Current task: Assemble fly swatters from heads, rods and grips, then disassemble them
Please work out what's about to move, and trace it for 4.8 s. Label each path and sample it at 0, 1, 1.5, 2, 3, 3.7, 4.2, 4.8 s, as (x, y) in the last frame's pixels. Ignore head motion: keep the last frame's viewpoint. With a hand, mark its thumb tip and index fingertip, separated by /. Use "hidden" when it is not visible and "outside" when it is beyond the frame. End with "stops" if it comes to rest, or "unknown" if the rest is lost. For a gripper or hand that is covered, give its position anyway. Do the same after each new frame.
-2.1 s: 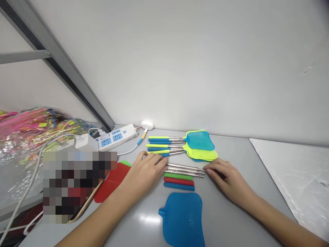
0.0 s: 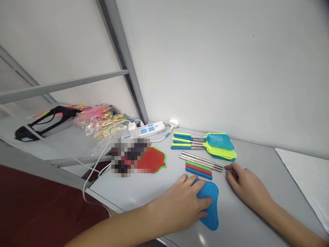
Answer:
blue swatter head: (207, 204) (180, 191) (161, 181) (152, 225) (154, 162) (149, 160) stops
blue swatter head: (220, 141) (220, 141) (220, 141) (220, 141) (220, 141) (227, 138) (233, 135) (262, 161)
blue grip: (182, 137) (182, 137) (182, 137) (182, 137) (182, 137) hidden hidden (232, 166)
metal rod: (198, 139) (198, 139) (198, 139) (198, 139) (198, 139) (195, 138) (201, 137) (212, 163)
left hand: (209, 216)/(208, 205) (188, 222)/(184, 210) (135, 181)/(142, 181) (156, 200)/(163, 210) (147, 179)/(153, 170) (184, 142)/(183, 144) (183, 133)/(184, 131) (234, 172)/(221, 163)
right hand: (227, 172)/(226, 171) (228, 174)/(226, 172) (227, 175)/(225, 172) (167, 213)/(153, 201) (162, 168)/(162, 170) (199, 138)/(199, 140) (202, 136)/(203, 138) (241, 174)/(238, 176)

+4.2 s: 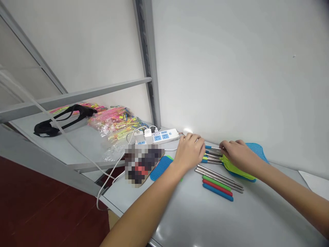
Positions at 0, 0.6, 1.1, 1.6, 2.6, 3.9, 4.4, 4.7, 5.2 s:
blue swatter head: (254, 152) (294, 188) outside outside (295, 175) stops
blue grip: hidden (263, 192) (244, 237) (207, 206) (226, 203) outside (244, 232) (222, 199) (222, 194)
metal rod: (217, 150) (232, 182) (257, 236) (263, 219) (272, 197) (262, 189) (259, 185) (256, 185) (256, 185)
left hand: (204, 146)/(204, 144) (272, 201)/(251, 186) outside (225, 206)/(208, 217) (224, 205)/(221, 201) outside (239, 228)/(234, 227) (224, 205)/(219, 198) (221, 197)/(217, 192)
right hand: (222, 150)/(222, 152) (277, 203)/(271, 204) outside unknown

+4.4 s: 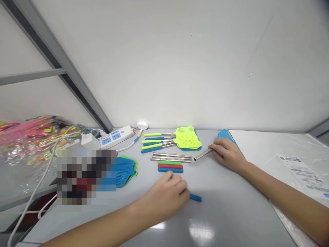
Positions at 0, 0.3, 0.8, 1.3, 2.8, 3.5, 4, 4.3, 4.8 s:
blue swatter head: (225, 136) (225, 137) (223, 137) (222, 136) (216, 141) (171, 211) outside outside outside
blue grip: (191, 196) (173, 178) (173, 174) (172, 175) (171, 176) (171, 176) (171, 176) (171, 176) hidden
metal rod: (205, 153) (203, 154) (203, 154) (203, 154) (232, 145) (253, 160) (218, 195) outside outside
left hand: (186, 196)/(184, 197) (173, 183)/(171, 178) (171, 177)/(169, 174) (171, 179)/(174, 166) (168, 175)/(171, 160) (170, 196)/(185, 183) (143, 238)/(152, 217) outside/(149, 217) outside/(136, 204)
right hand: (214, 150)/(209, 148) (213, 151)/(209, 149) (212, 151)/(208, 150) (212, 151)/(207, 150) (225, 143)/(221, 141) (236, 156)/(223, 162) (236, 234)/(209, 209) outside outside

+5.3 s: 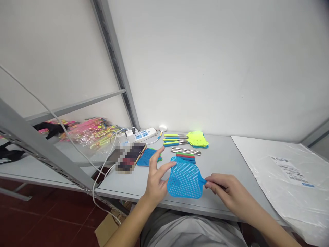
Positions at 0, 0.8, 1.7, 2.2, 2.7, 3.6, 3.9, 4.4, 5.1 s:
blue swatter head: (185, 180) (174, 166) (151, 158) (151, 160) (148, 158) stops
metal rod: (224, 185) (232, 178) hidden hidden (207, 150) (191, 168) (184, 168) (184, 161) (184, 149)
left hand: (174, 173)/(176, 163) (164, 158)/(164, 168) (133, 162)/(134, 170) (141, 163)/(141, 171) (195, 166)/(194, 160) (172, 162)/(174, 163) (165, 162)/(171, 162) (170, 156)/(173, 156) (191, 152)/(194, 147)
right hand: (207, 183)/(208, 194) (214, 174)/(209, 169) (162, 157)/(159, 158) (158, 161)/(157, 159) (209, 134)/(205, 151) (203, 171)/(202, 170) (200, 173)/(196, 172) (198, 163)/(195, 163) (192, 147)/(189, 147)

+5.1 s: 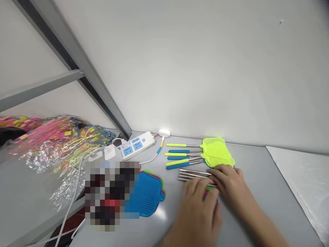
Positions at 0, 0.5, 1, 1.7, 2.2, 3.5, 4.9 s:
neon yellow swatter head: (218, 154) (218, 154) (218, 154) (221, 152) (249, 159) outside outside
neon yellow grip: (177, 163) (177, 163) (177, 163) (178, 160) (184, 161) (209, 232) (202, 216)
metal rod: (195, 158) (195, 158) (195, 158) (196, 157) (210, 160) (277, 201) (242, 235)
left hand: (221, 209)/(224, 194) (214, 204)/(213, 175) (208, 200)/(204, 174) (196, 189)/(189, 168) (183, 190)/(176, 174) outside (235, 233)/(235, 215)
right hand: (212, 175)/(207, 171) (240, 193)/(233, 181) (234, 198)/(229, 184) (196, 156)/(197, 159) (213, 165)/(213, 168) (311, 210)/(304, 209) (259, 246)/(241, 229)

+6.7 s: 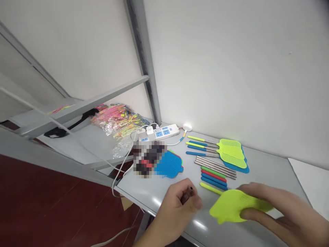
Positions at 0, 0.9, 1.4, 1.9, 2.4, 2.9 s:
neon yellow swatter head: (239, 206) (169, 165) (167, 162) stops
metal rod: (189, 192) (145, 193) (184, 176) (274, 170) (244, 161) (218, 167)
left hand: (205, 199)/(196, 207) (127, 177)/(140, 184) (161, 159)/(173, 170) (230, 182)/(226, 164) (228, 189)/(223, 168) (231, 203)/(224, 176)
right hand: (245, 212)/(236, 193) (166, 179)/(167, 151) (193, 183)/(185, 169) (266, 176)/(258, 172) (249, 155)/(242, 161) (228, 172)/(221, 169)

